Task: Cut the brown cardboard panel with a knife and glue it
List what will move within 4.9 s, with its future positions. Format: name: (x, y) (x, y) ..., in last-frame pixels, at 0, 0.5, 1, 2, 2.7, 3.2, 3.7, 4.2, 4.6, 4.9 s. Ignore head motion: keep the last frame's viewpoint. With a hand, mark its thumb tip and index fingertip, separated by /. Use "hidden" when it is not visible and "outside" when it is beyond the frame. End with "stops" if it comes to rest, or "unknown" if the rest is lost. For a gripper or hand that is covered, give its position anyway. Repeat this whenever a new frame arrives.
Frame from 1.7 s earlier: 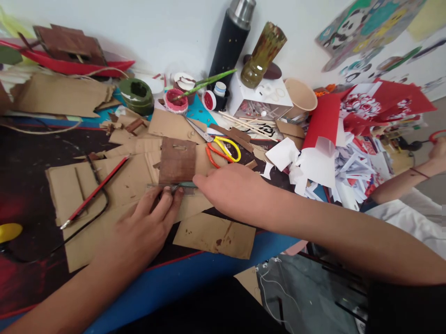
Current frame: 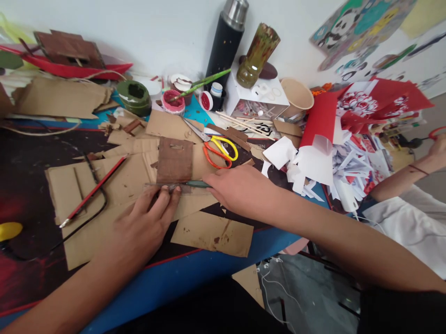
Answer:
green utility knife: (200, 184) (200, 184) (197, 183) (198, 182) (191, 183) (190, 183) (194, 183) (198, 183) (205, 182) (202, 183)
right hand: (216, 185)/(214, 187) (217, 185)/(215, 187) (218, 182)/(213, 186) (217, 183)/(215, 185) (209, 183)/(205, 185) (212, 182)/(207, 186) (218, 183)/(212, 188) (219, 185)/(216, 186) stops

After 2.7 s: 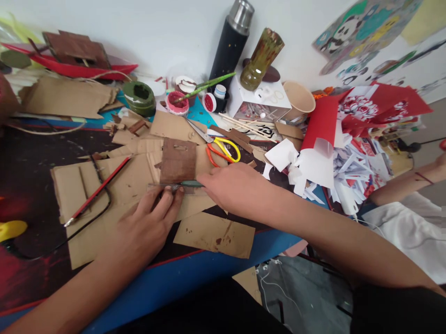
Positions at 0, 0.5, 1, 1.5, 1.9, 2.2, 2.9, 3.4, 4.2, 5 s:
green utility knife: (194, 184) (193, 183) (197, 184) (201, 184) (207, 183) (205, 184) (204, 185) (200, 185) (198, 183) (193, 184)
right hand: (211, 185)/(208, 186) (215, 183)/(209, 187) (221, 184)/(215, 189) (221, 186)/(218, 187) (225, 186)/(220, 188) (222, 189)/(218, 189) (221, 188)/(218, 189) (224, 187)/(217, 190) (218, 186)/(213, 190) (207, 186)/(205, 186)

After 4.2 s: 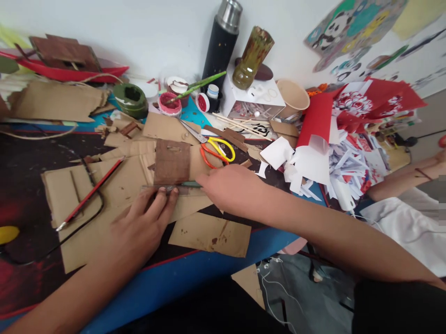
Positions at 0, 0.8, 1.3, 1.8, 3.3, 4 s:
green utility knife: (193, 184) (187, 185) (187, 185) (178, 185) (201, 186) (199, 186)
right hand: (213, 186)/(208, 190) (201, 187)/(200, 187) (204, 186)/(200, 187) (198, 186)/(195, 191) (218, 188)/(214, 189) (216, 188)/(213, 189)

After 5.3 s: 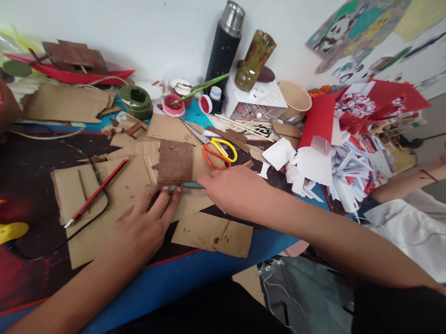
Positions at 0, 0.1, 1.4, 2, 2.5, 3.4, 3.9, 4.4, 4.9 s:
green utility knife: (194, 185) (192, 184) (182, 184) (186, 183) (196, 184) (200, 185) (197, 185) (193, 184) (191, 184)
right hand: (212, 185)/(208, 187) (209, 186)/(206, 187) (203, 184)/(197, 187) (209, 186)/(202, 187) (218, 186)/(211, 189) (216, 187)/(215, 189) (219, 187)/(213, 190) (217, 184)/(210, 188) (212, 183)/(207, 189)

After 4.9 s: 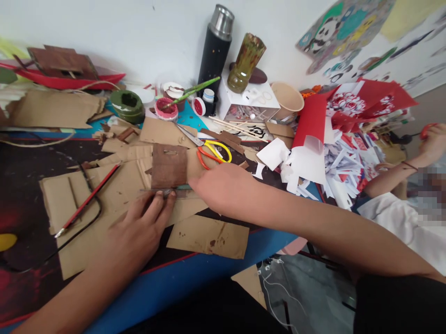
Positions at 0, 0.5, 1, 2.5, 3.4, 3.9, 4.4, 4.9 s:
green utility knife: (186, 187) (180, 187) (172, 186) (180, 182) (187, 187) (209, 190) (213, 169) (228, 183)
left hand: (153, 218)/(175, 194) (153, 219)/(174, 194) (154, 220)/(176, 194) (152, 222)/(177, 196) (152, 217)/(172, 195) (152, 215)/(171, 194) (150, 211)/(168, 194) (152, 208)/(166, 191)
right hand: (206, 186)/(202, 192) (209, 186)/(203, 188) (203, 188)/(196, 190) (205, 187)/(200, 193) (205, 190)/(200, 194) (200, 190)/(200, 183) (203, 167)/(202, 152) (190, 182)/(197, 185)

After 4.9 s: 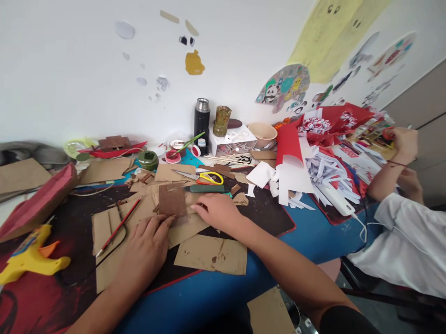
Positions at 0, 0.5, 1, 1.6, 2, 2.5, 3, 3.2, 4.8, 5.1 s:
brown painted cardboard panel: (172, 200) (168, 200) (169, 203) (168, 200) (171, 184) (167, 185) (150, 187) (149, 192) (140, 199) (129, 204)
left hand: (163, 232)/(174, 217) (164, 231)/(176, 220) (164, 230)/(174, 222) (162, 229)/(172, 220) (161, 225)/(165, 216) (162, 195)/(157, 199) (165, 200)/(160, 198) (169, 205)/(163, 204) unknown
right hand: (192, 206)/(198, 209) (176, 211)/(185, 212) (179, 209)/(185, 212) (177, 212)/(184, 211) (174, 195)/(186, 198) (176, 189)/(183, 194) (174, 197)/(182, 201) (175, 195)/(182, 199) (169, 201)/(178, 206) (175, 219)/(179, 215)

